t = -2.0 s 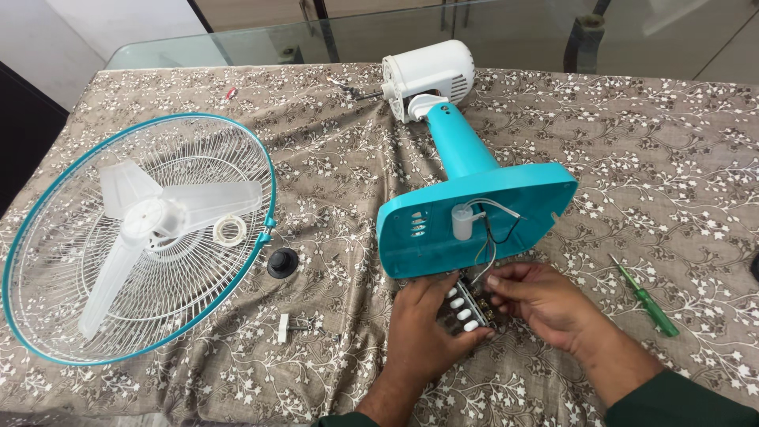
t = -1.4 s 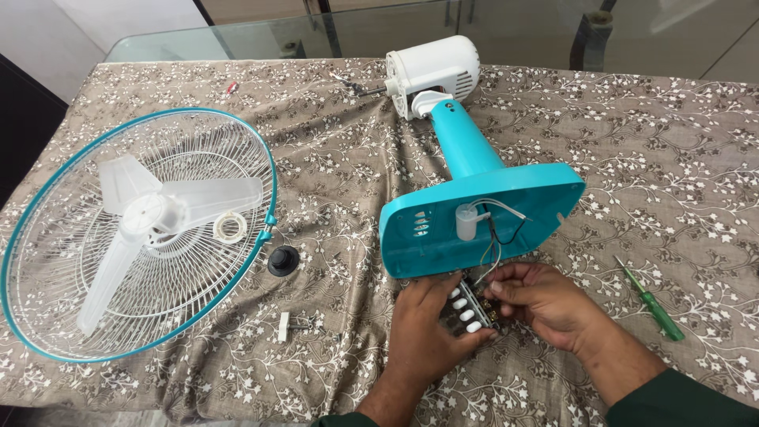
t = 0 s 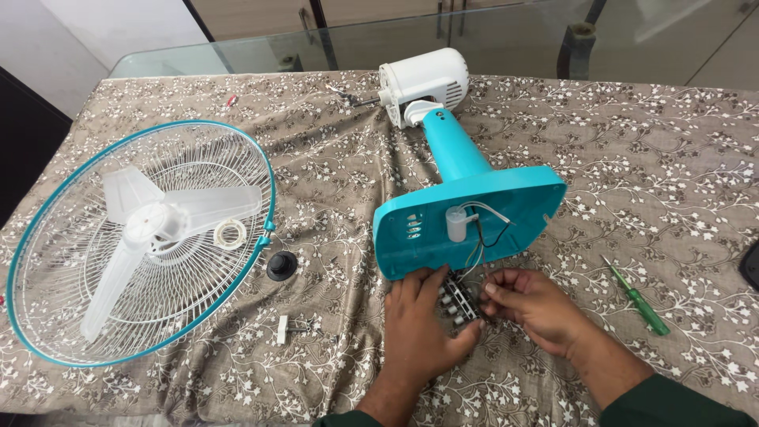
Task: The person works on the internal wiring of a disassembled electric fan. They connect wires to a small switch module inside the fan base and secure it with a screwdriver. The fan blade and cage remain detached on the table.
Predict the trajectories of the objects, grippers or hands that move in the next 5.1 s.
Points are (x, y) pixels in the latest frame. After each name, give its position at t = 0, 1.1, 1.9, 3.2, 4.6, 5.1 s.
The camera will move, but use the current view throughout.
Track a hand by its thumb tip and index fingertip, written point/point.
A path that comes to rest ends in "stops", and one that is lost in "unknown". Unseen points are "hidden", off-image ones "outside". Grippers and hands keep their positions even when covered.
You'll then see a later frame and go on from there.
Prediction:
thin fan lead wires: (477, 259) (482, 242) (483, 243) (481, 245) (482, 257) (477, 259)
left hand: (474, 326)/(442, 267) (488, 286)/(502, 283) (489, 283)/(503, 277) (499, 281)/(499, 281) (466, 335)/(432, 268) (466, 329)/(437, 273)
right hand: (490, 287)/(485, 290) (513, 284)/(501, 294) (511, 276)/(515, 276) (511, 267)/(515, 281) (483, 282)/(483, 278) (481, 283)/(483, 281)

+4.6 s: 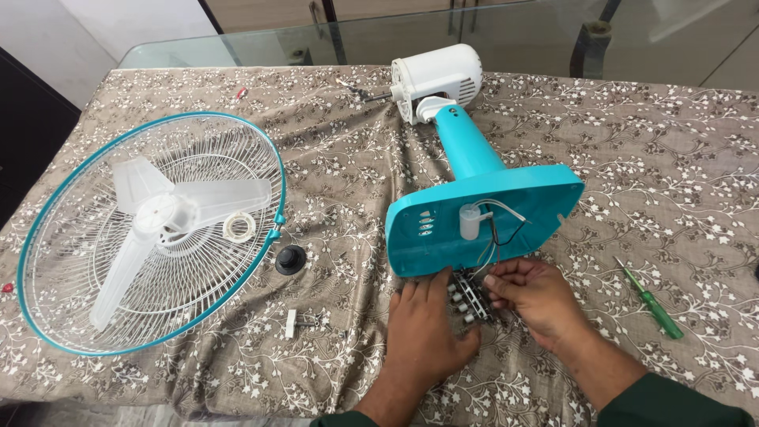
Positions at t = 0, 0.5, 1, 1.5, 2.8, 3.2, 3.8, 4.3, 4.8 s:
left hand: (475, 333)/(441, 265) (475, 326)/(446, 270) (477, 329)/(452, 271) (484, 331)/(454, 277) (483, 332)/(455, 278) (485, 332)/(458, 278) (482, 324)/(458, 272) (483, 323)/(461, 269) (485, 323)/(465, 269)
right hand: (491, 279)/(491, 276) (489, 281)/(491, 279) (489, 281)/(490, 275) (488, 282)/(488, 267) (488, 285)/(490, 269) (489, 284)/(489, 277) (493, 286)/(488, 278) (486, 304)/(483, 282) (488, 291)/(487, 281)

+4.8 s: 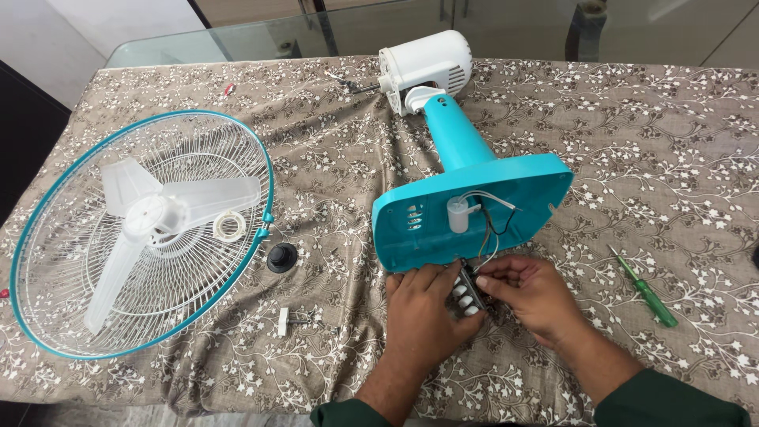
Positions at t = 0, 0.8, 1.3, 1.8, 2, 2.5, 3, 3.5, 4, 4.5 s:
left hand: (479, 316)/(457, 262) (487, 324)/(461, 268) (491, 325)/(463, 268) (483, 320)/(462, 265) (484, 321)/(461, 264) (485, 320)/(459, 267) (485, 325)/(456, 271) (476, 323)/(448, 264) (475, 318)/(446, 264) (473, 317)/(446, 263)
right hand: (483, 283)/(482, 273) (491, 281)/(493, 262) (499, 281)/(497, 256) (492, 276)/(489, 263) (495, 271)/(493, 258) (497, 283)/(489, 268) (487, 279)/(486, 268) (494, 255)/(496, 257) (495, 260)/(495, 263) (492, 255)/(485, 249)

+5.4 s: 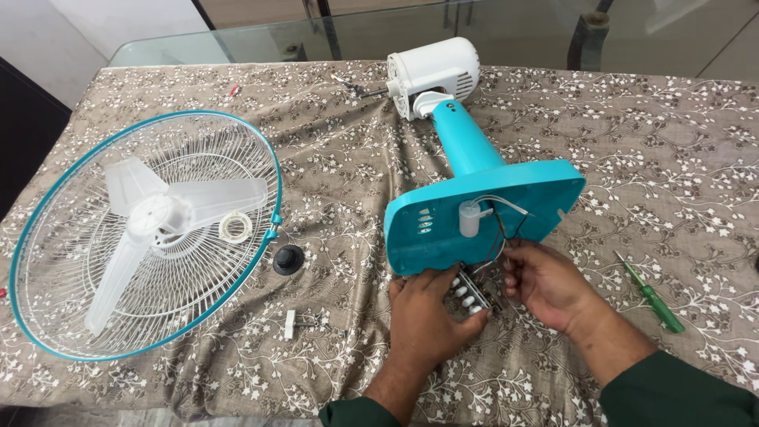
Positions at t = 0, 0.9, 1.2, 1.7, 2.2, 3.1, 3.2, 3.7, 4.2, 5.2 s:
left hand: (486, 318)/(455, 265) (487, 323)/(459, 268) (487, 321)/(457, 266) (486, 319)/(454, 264) (484, 305)/(475, 283) (493, 279)/(510, 265) stops
right hand: (512, 250)/(507, 252) (495, 247)/(496, 246) (511, 253)/(503, 254) (512, 278)/(510, 271) (514, 278)/(508, 278) (528, 277)/(516, 268) (515, 295)/(521, 262) (529, 269)/(518, 279) (554, 256)/(532, 263) (560, 236)/(527, 275)

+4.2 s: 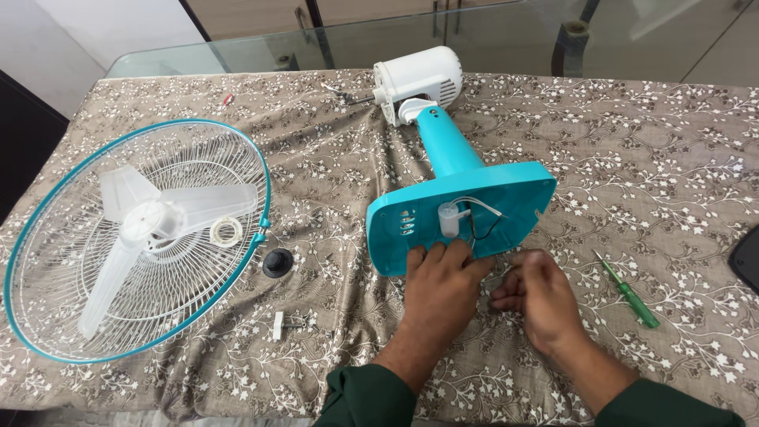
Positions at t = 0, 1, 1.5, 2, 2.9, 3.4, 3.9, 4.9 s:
left hand: (471, 274)/(487, 263) (470, 276)/(487, 267) (470, 273)/(484, 264) (470, 272)/(479, 265) (476, 273)/(487, 266) (468, 276)/(486, 267) (473, 276)/(488, 266) (469, 296)/(455, 267)
right hand: (532, 255)/(512, 262) (537, 236)/(508, 274) (498, 267)/(489, 276) (525, 249)/(514, 281) (504, 264)/(499, 280) (527, 247)/(506, 274) (496, 277)/(489, 281) (489, 271)/(486, 271)

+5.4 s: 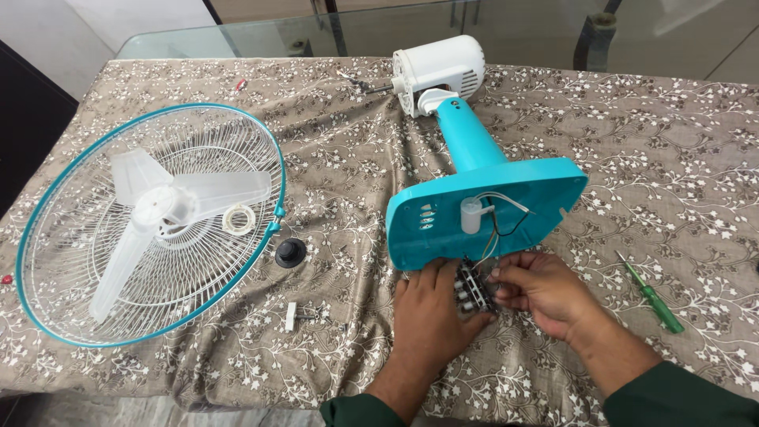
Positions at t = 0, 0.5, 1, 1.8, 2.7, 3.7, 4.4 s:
left hand: (491, 324)/(454, 256) (489, 318)/(459, 264) (488, 317)/(459, 264) (491, 316)/(458, 264) (492, 310)/(459, 258) (487, 302)/(462, 257) (485, 303)/(462, 256)
right hand: (499, 271)/(498, 270) (503, 268)/(501, 266) (498, 271)/(494, 265) (492, 271)/(493, 270) (494, 273)/(490, 273) (485, 283)/(485, 269) (488, 283)/(494, 264)

